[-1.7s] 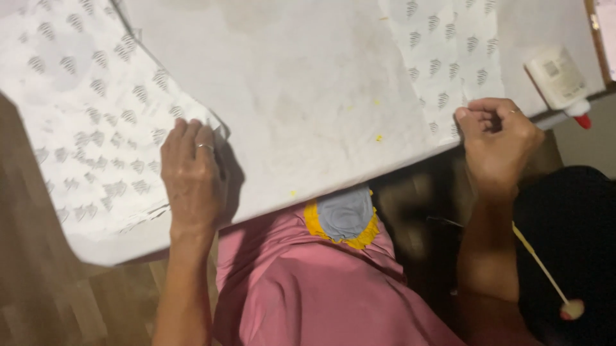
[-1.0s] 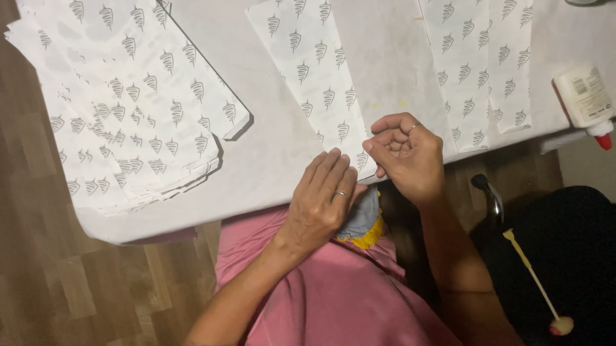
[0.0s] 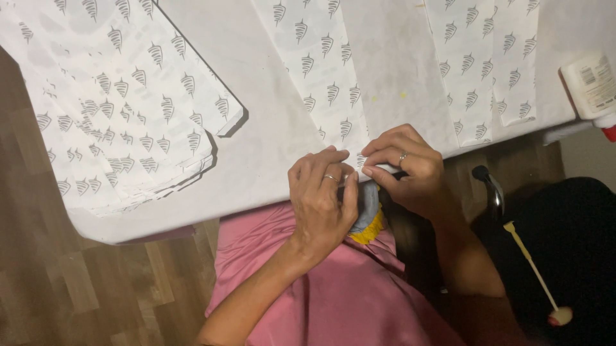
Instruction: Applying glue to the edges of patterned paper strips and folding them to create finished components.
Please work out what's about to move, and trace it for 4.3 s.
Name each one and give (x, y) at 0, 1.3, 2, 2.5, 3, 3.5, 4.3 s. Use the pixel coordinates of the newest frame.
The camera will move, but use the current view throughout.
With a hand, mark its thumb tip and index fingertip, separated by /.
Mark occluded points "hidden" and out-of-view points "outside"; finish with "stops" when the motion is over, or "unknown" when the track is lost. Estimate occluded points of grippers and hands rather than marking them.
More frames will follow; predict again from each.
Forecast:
leaf-patterned paper strip: (320, 72) (334, 66) (420, 49) (434, 47) stops
white glue bottle with red cap: (591, 86) (591, 86) (591, 86) (601, 84) stops
left hand: (355, 171)/(351, 174) (350, 172)/(356, 153) (250, 115)/(231, 105) (265, 117)/(227, 95) (245, 106)/(224, 88) (260, 121)/(223, 96) (235, 84)/(147, 75)
right hand: (360, 165)/(364, 165) (379, 147)/(391, 136) (447, 130)/(458, 126) outside outside outside (378, 110)/(375, 99)

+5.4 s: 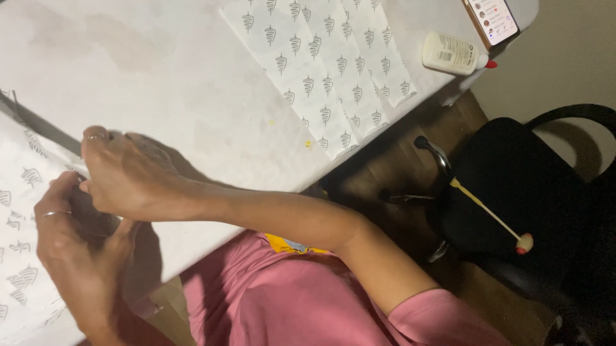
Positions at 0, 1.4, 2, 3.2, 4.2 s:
leaf-patterned paper strip: (34, 149) (256, 90) (248, 80) (250, 73) (248, 75)
left hand: (135, 199)/(70, 175) (294, 176)/(296, 168) (295, 175)/(297, 167) (306, 171)/(303, 169) (305, 170)/(303, 169)
right hand: (92, 185)/(97, 165) (301, 143)/(308, 144) (316, 168)/(313, 165) (537, 55)/(530, 28) (531, 50)/(521, 26)

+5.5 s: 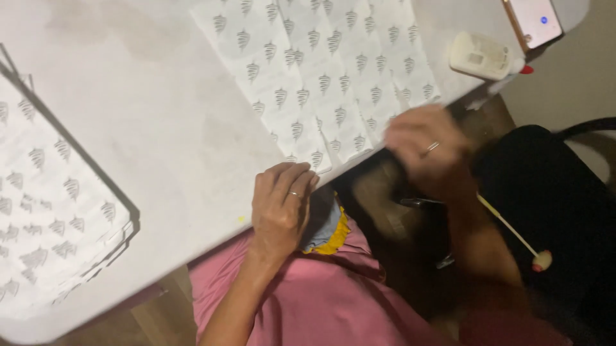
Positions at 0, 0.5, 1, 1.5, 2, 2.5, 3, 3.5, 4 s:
leaf-patterned paper strip: (267, 79) (260, 87) (268, 91) (257, 98) (266, 92) (251, 102) stops
leaf-patterned paper strip: hidden hidden hidden hidden (25, 140) (145, 122) (203, 116) (228, 110) (239, 115)
leaf-patterned paper strip: hidden hidden hidden hidden hidden (69, 146) (116, 135) (130, 132) (174, 133)
left hand: (314, 177)/(311, 173) (317, 175)/(314, 176) (307, 177)/(310, 177) (105, 192)/(29, 210) (88, 191)/(70, 221) (177, 188)/(168, 183) (213, 185)/(231, 196) (208, 192)/(182, 177) (232, 197)/(203, 176)
right hand: (395, 133)/(388, 137) (323, 168)/(321, 168) (330, 165)/(327, 164) (329, 159)/(326, 162) (333, 159)/(325, 163) (290, 166)/(285, 158) (260, 164)/(251, 138) (286, 149)/(274, 132) (304, 142)/(296, 132)

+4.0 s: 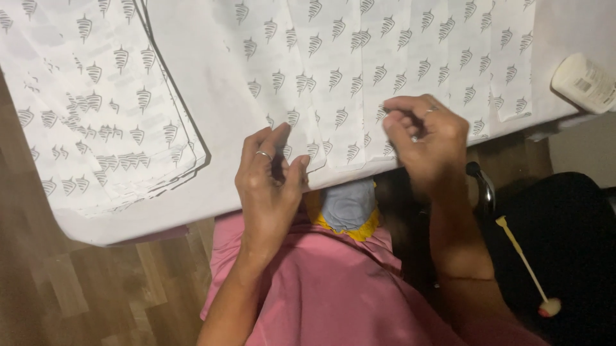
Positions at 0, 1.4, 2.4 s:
left hand: (304, 157)/(285, 128) (356, 171)/(351, 163) (345, 172)/(335, 159)
right hand: (389, 122)/(385, 109) (421, 143)/(422, 134) (359, 163)/(360, 160)

